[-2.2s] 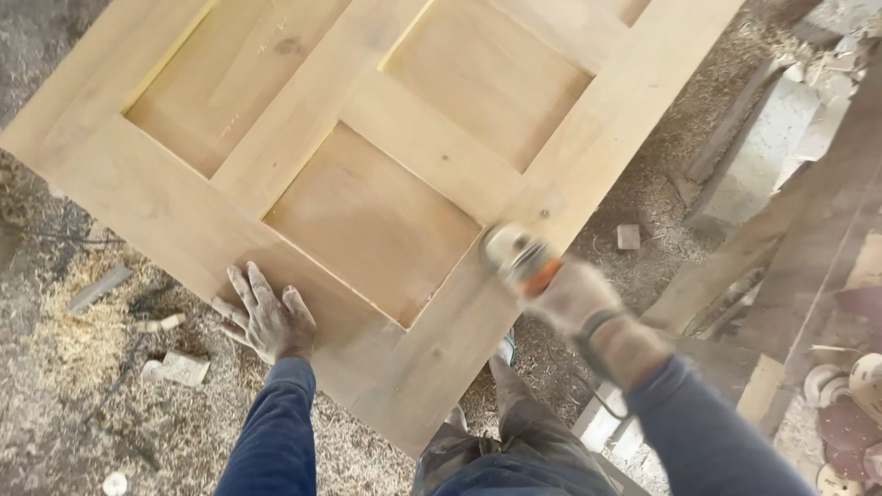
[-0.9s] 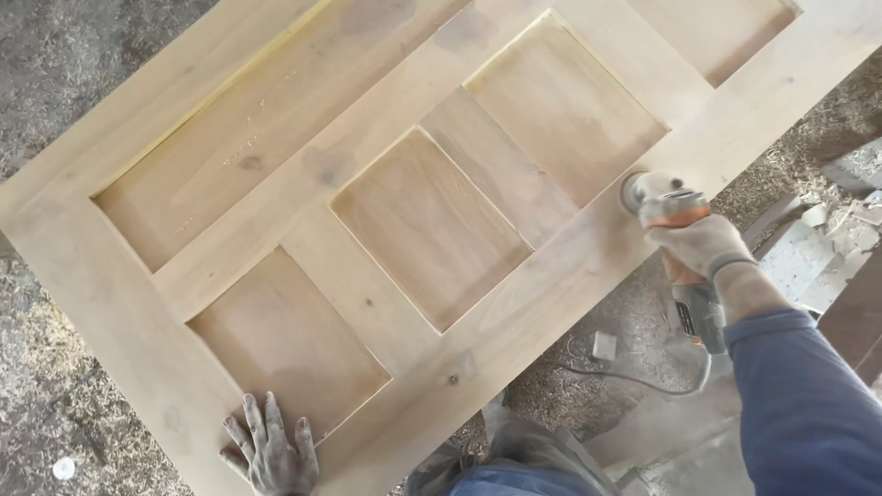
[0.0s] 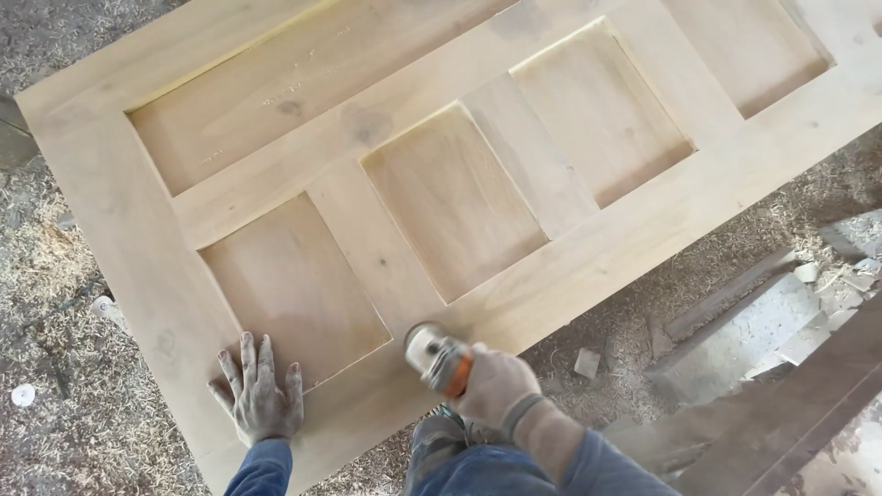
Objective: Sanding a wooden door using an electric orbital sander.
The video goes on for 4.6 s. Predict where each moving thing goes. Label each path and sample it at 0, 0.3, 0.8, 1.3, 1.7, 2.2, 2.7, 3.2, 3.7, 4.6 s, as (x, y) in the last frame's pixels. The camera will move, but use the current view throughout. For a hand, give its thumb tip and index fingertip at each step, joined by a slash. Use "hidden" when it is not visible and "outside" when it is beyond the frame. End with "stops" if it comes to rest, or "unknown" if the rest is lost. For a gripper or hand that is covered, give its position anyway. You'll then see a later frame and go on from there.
orange and grey electric sander: (459, 375) (495, 374) (617, 308) (592, 289) (459, 361) (454, 413) (639, 311) (681, 287) (545, 365) (649, 311)
right hand: (462, 398)/(477, 367) (490, 390)/(508, 372) (592, 333)/(609, 316) (565, 301)/(586, 299) (451, 385)/(467, 366) (455, 442)/(471, 405) (609, 325)/(631, 323) (652, 278)/(683, 283) (533, 384)/(552, 371) (624, 331)/(645, 316)

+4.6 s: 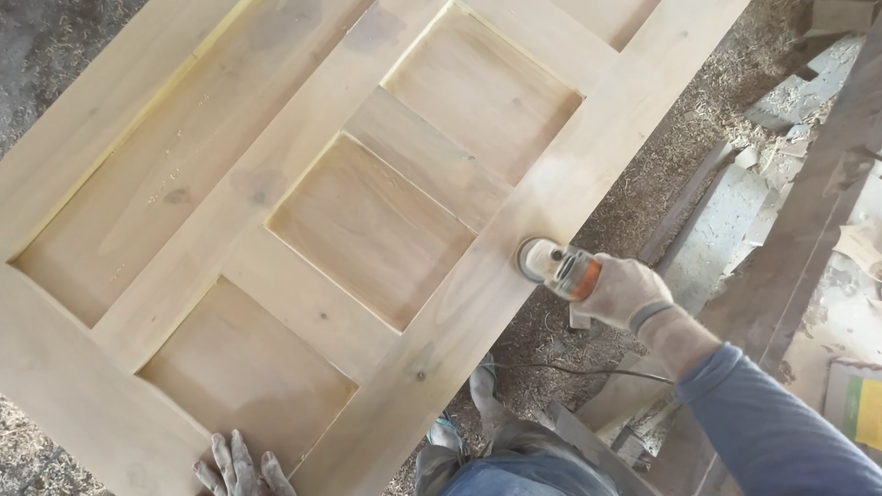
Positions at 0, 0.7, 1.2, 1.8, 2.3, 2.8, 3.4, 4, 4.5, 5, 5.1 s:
orange and grey electric sander: (587, 280) (597, 260) (512, 356) (524, 362) (637, 268) (621, 252) (412, 458) (513, 307) (635, 175) (650, 145) (625, 163)
right hand: (571, 307)/(586, 285) (575, 284)/(587, 270) (504, 386)/(511, 359) (521, 386)/(535, 361) (611, 299)/(622, 280) (596, 270)/(608, 260) (428, 485)/(436, 441) (502, 342)/(515, 314) (618, 204)/(629, 191) (629, 161)/(645, 155) (604, 183)/(615, 181)

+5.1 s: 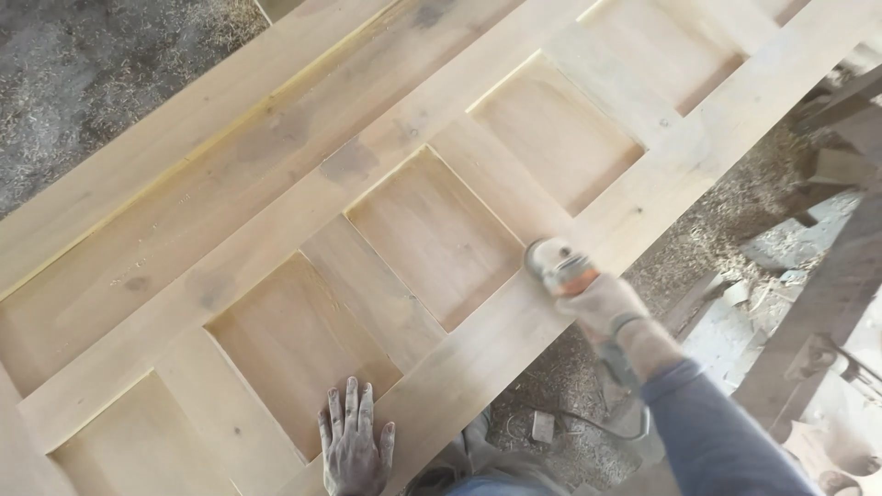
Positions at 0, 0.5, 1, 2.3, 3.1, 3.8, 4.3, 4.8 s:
orange and grey electric sander: (582, 287) (510, 359) (661, 247) (657, 287) (753, 216) (631, 281) (713, 229) (606, 313)
left hand: (391, 423)/(363, 385) (396, 417)/(371, 384) (410, 423)/(399, 412) (397, 389)/(347, 391) (399, 384)/(349, 389) (397, 385)/(348, 387) (392, 386)/(341, 391) (389, 387)/(339, 386)
right hand: (558, 304)/(572, 301) (511, 382)/(522, 357) (651, 275)/(655, 258) (645, 306)/(649, 299) (729, 226)/(746, 224) (628, 308)/(626, 291) (693, 250)/(702, 244) (595, 337)/(604, 325)

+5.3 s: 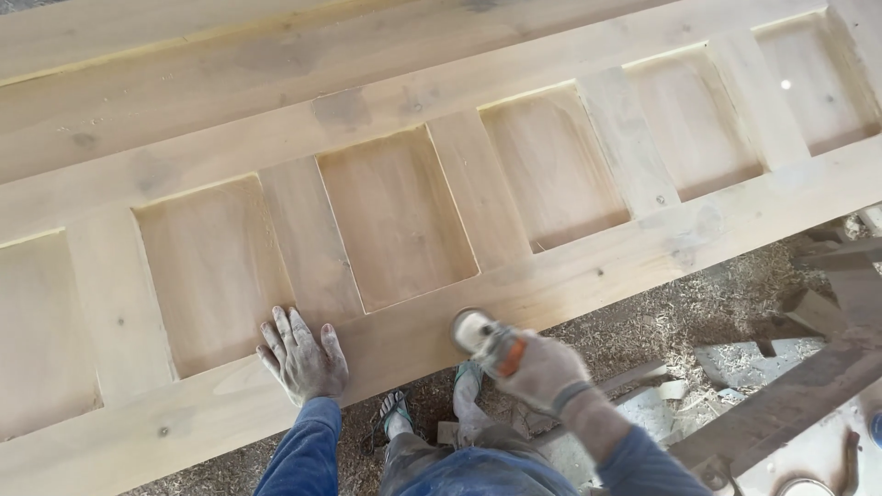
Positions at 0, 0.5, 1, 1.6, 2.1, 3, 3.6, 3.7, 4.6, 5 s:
orange and grey electric sander: (510, 357) (658, 295) (515, 317) (437, 366) (578, 327) (475, 321) (525, 358) (491, 373) (656, 337) (666, 298)
left hand: (327, 326)/(286, 310) (332, 322)/(288, 308) (303, 333)/(281, 304) (272, 354)/(253, 321) (276, 354)/(253, 324) (277, 356)/(259, 323) (286, 350)/(263, 320) (288, 352)/(266, 320) (279, 356)/(263, 325) (279, 363)/(260, 334)
right hand: (501, 379)/(515, 358) (631, 308)/(651, 310) (495, 336)/(510, 332) (433, 393)/(444, 368) (549, 340)/(570, 339) (454, 341)/(471, 335) (497, 369)/(516, 364) (471, 388)/(487, 381) (629, 346)/(648, 346) (645, 291)/(669, 300)

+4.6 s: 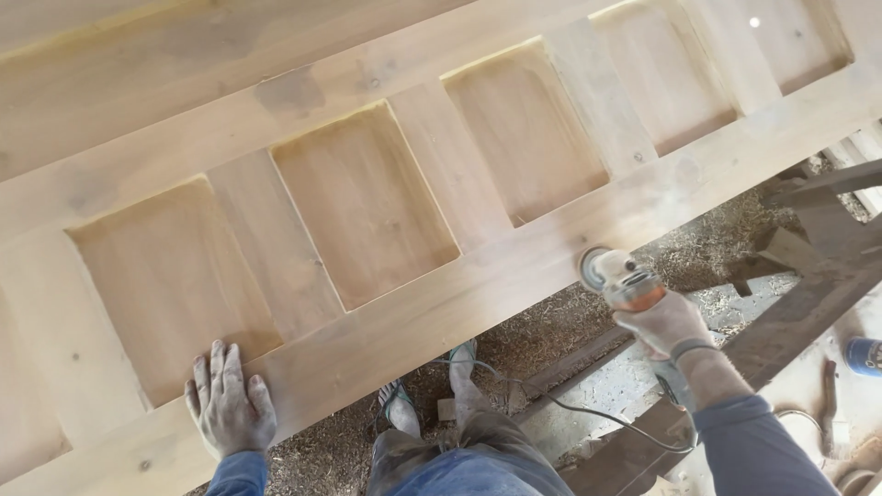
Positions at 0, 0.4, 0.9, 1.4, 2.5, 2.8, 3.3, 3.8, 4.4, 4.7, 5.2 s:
orange and grey electric sander: (644, 304) (651, 263) (561, 311) (474, 369) (660, 272) (698, 249) (568, 295) (469, 330) (679, 203) (654, 205) (419, 327)
left hand: (254, 376)/(232, 345) (255, 382)/(230, 354) (248, 382)/(223, 356) (260, 374)/(234, 346) (257, 373)/(236, 348) (256, 379)/(234, 355) (255, 381)/(232, 357) (245, 389)/(227, 368) (254, 390)/(226, 369) (276, 363)/(243, 343) (277, 353)/(247, 327)
right hand: (617, 317)/(636, 314) (629, 258)/(654, 264) (540, 324)/(557, 315) (458, 391)/(475, 375) (634, 281)/(653, 280) (673, 243)/(705, 246) (548, 314)/(559, 305) (477, 358)/(490, 332) (656, 217)/(673, 211) (626, 208)/(634, 211) (440, 349)/(446, 318)

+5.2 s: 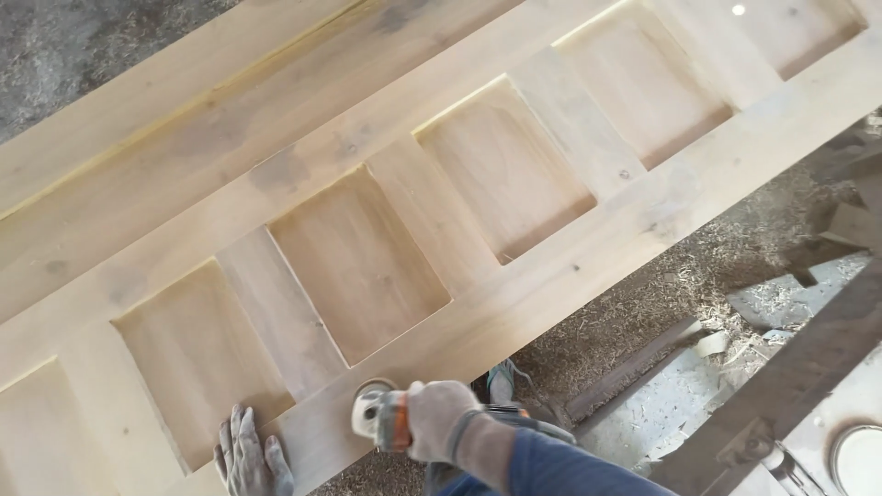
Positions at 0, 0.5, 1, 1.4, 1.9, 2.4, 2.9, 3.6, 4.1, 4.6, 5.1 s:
orange and grey electric sander: (401, 420) (625, 287) (781, 161) (800, 138) (713, 194) (696, 225) (782, 168) (653, 256) (674, 260) (755, 200) (744, 205)
left hand: (273, 435)/(246, 410) (433, 409)/(398, 385) (560, 296)/(524, 271) (558, 300)/(523, 275) (545, 297)/(520, 282) (540, 300)/(512, 285) (542, 295)/(521, 284) (497, 296)/(484, 299) (474, 303)/(444, 302) stops
right hand: (421, 446)/(429, 409) (621, 313)/(620, 291) (765, 180)/(775, 175) (781, 145)/(796, 144) (704, 209)/(710, 206) (700, 245)/(700, 224) (764, 188)/(776, 188) (657, 278)/(659, 265) (677, 280)/(677, 262) (745, 222)/(751, 214) (726, 219)/(732, 216)

